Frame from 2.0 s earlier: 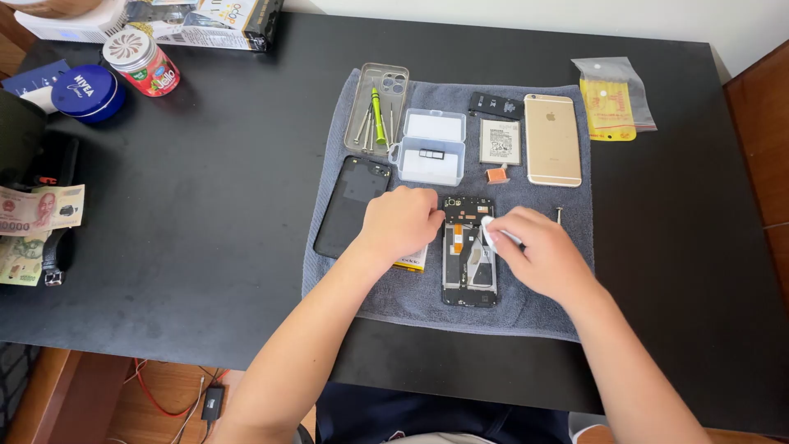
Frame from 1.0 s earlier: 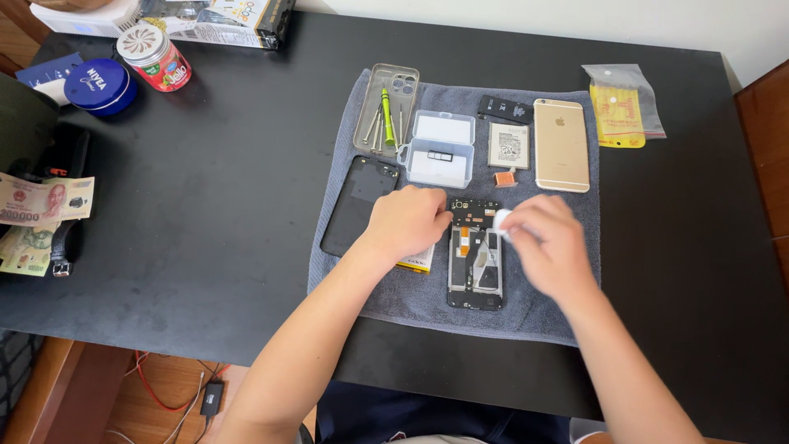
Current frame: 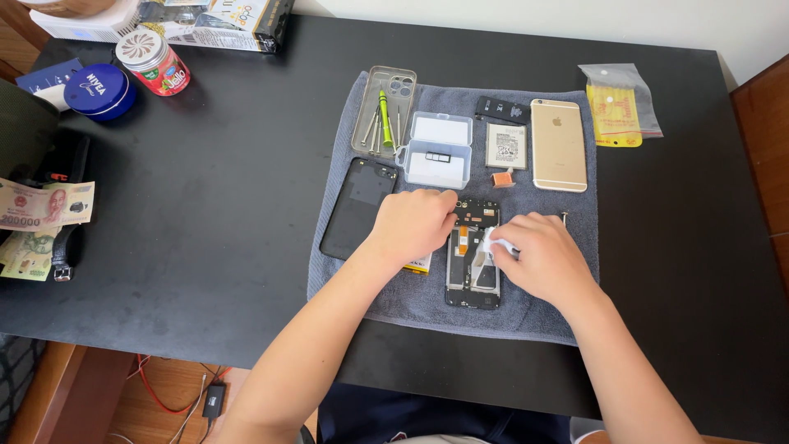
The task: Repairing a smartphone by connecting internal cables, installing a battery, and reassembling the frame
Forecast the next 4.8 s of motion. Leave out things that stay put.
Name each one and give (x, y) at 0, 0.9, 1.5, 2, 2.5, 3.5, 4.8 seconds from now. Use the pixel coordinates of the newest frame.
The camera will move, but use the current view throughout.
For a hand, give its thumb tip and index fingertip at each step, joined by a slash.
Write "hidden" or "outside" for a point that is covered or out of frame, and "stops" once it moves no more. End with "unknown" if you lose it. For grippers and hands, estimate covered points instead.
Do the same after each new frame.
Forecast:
white cleaning wipe: (492, 242) (493, 247) (495, 251) (480, 267) (457, 264) (457, 268) (494, 247)
right hand: (497, 248)/(492, 245) (497, 250)/(497, 256) (500, 256)/(499, 261) (485, 271)/(483, 273) (464, 271)/(466, 273) (464, 274)/(462, 280) (500, 247)/(489, 247)

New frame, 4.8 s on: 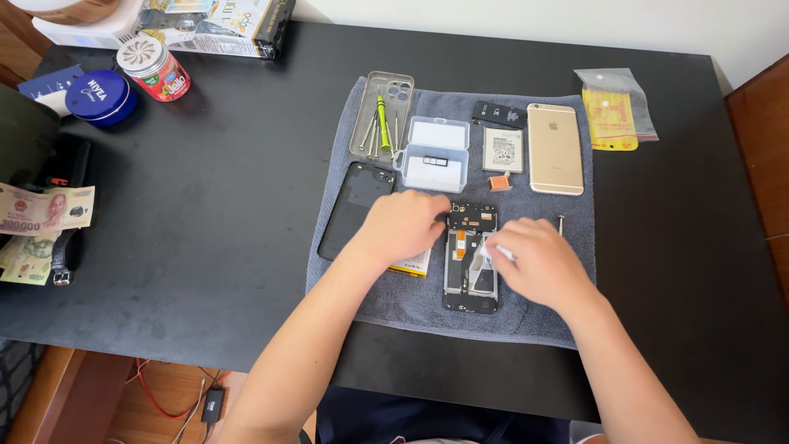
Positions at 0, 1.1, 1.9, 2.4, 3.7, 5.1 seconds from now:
white cleaning wipe: (491, 250) (489, 247) (520, 230) (519, 234) (533, 231) (497, 260)
white battery with yellow edges: (413, 263) (460, 251) (495, 230) (486, 244) (500, 259) (497, 247)
left hand: (437, 228)/(443, 214) (465, 233)/(454, 238) (488, 240)/(491, 242) (478, 242)/(481, 252) (483, 320)/(521, 213) (495, 311)/(520, 199)
right hand: (496, 250)/(486, 251) (488, 246)/(478, 236) (524, 220)/(515, 246) (524, 224)/(522, 255) (528, 228)/(518, 238) (501, 261)/(498, 264)

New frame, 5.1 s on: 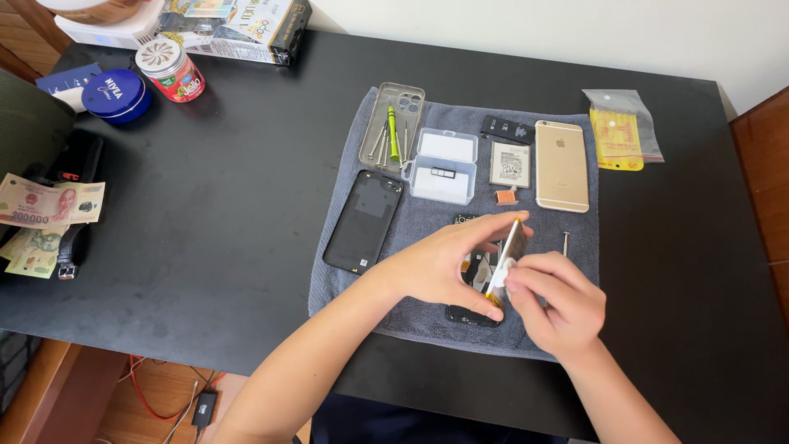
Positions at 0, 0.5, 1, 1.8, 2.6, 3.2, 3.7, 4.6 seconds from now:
white cleaning wipe: (504, 274) (496, 284) (498, 289) (532, 268) (521, 270) (511, 274) (495, 290) (547, 247)
white battery with yellow edges: (505, 260) (503, 256) (501, 262) (516, 280) (514, 277) (508, 263) (492, 240) (512, 225)
left hand: (502, 325)/(530, 214) (496, 320)/(525, 210) (489, 323)/(527, 224) (494, 338)/(541, 234) (495, 335)/(534, 232) (497, 317)/(524, 221) (494, 293)/(504, 185) (508, 272)/(517, 211)
right hand: (509, 274)/(506, 278) (499, 285)/(497, 290) (507, 293)/(502, 293) (541, 263)/(537, 262) (528, 266)/(527, 268) (517, 271)/(517, 272) (499, 277)/(496, 284) (550, 240)/(547, 237)

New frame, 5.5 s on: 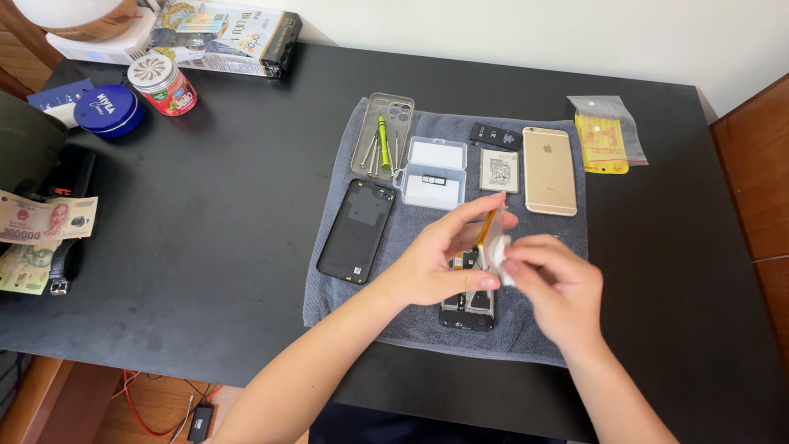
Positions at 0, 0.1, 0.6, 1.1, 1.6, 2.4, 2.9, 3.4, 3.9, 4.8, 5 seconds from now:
white cleaning wipe: (499, 258) (495, 274) (523, 272) (487, 298) (523, 257) (515, 264) (517, 247) hidden hidden (531, 242) (531, 242)
white battery with yellow edges: (489, 241) (492, 243) (509, 285) (498, 256) (492, 281) (474, 234) (459, 228) (491, 242) (484, 262) (469, 281) (469, 286)
left hand: (502, 291)/(503, 200) (502, 288)/(503, 200) (512, 315)/(530, 237) (492, 286)/(513, 215) (492, 294)/(519, 241) (479, 246)/(489, 180) (469, 236)/(482, 182) (491, 268)/(500, 208) (468, 247)/(491, 213) (451, 270)/(465, 249) (453, 272)/(464, 254)
right hand: (507, 262)/(505, 256) (497, 279)/(493, 273) (522, 276)/(522, 276) (498, 296)/(490, 293) (522, 259)/(515, 266) (517, 268)/(509, 275) (528, 250)/(527, 245) (512, 248)/(506, 249) (513, 246)/(515, 232) (490, 252)/(482, 249) (490, 258)/(482, 251)

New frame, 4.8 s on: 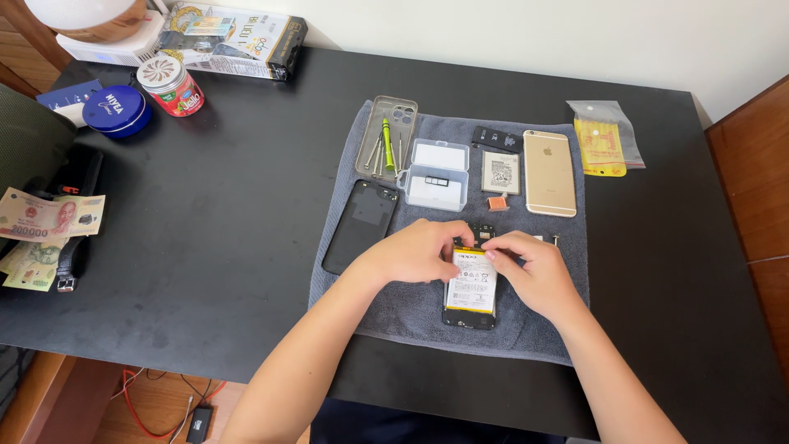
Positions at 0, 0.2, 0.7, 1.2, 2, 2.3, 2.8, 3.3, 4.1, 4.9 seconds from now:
opened black smartphone body: (470, 277) (470, 277) (470, 277) (470, 277) (470, 277) (470, 277) (470, 277) (469, 275) (481, 263) (480, 262)
left hand: (453, 270)/(467, 249) (455, 272)/(466, 254) (452, 279)/(460, 259) (453, 284)/(460, 262) (451, 290)/(457, 269) (452, 270)/(457, 262) (452, 251)/(446, 219) (462, 259)/(454, 239) (481, 257)/(479, 248) (470, 251)/(467, 234)
right hand: (491, 253)/(484, 250) (491, 258)/(484, 252) (488, 272)/(482, 258) (489, 284)/(480, 261) (491, 288)/(486, 280) (490, 283)/(484, 279) (497, 272)/(497, 260) (504, 264)/(506, 243) (487, 269)/(483, 262) (486, 268)/(484, 266)

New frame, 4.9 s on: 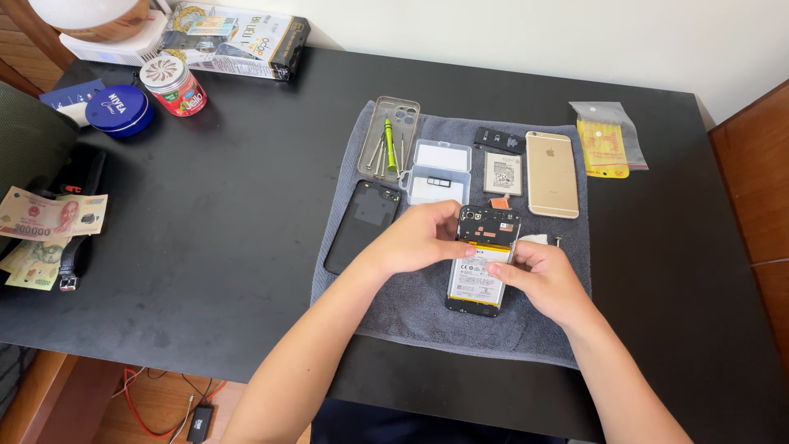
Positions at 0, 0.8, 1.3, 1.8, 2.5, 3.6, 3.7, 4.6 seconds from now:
white battery with yellow edges: (480, 274) (467, 291) (466, 295) (465, 296) (471, 299) stops
opened black smartphone body: (482, 261) (467, 284) (466, 289) (464, 289) (475, 311) stops
dark phone back cover: (362, 228) (362, 228) (362, 228) (362, 228) (378, 233) (459, 285) (461, 286) (544, 230)
left hand: (472, 251)/(469, 234) (459, 266)/(459, 230) (454, 273)/(451, 235) (452, 272)/(450, 235) (396, 213)/(370, 180) (465, 266)/(501, 208) (464, 265)/(499, 221) (447, 267)/(443, 222)
right hand: (487, 269)/(486, 266) (487, 284)/(484, 273) (485, 286)/(489, 284) (484, 289)/(489, 295) (499, 264)/(508, 286) (495, 279)/(483, 281) (502, 276)/(483, 276) (575, 232)/(567, 211)

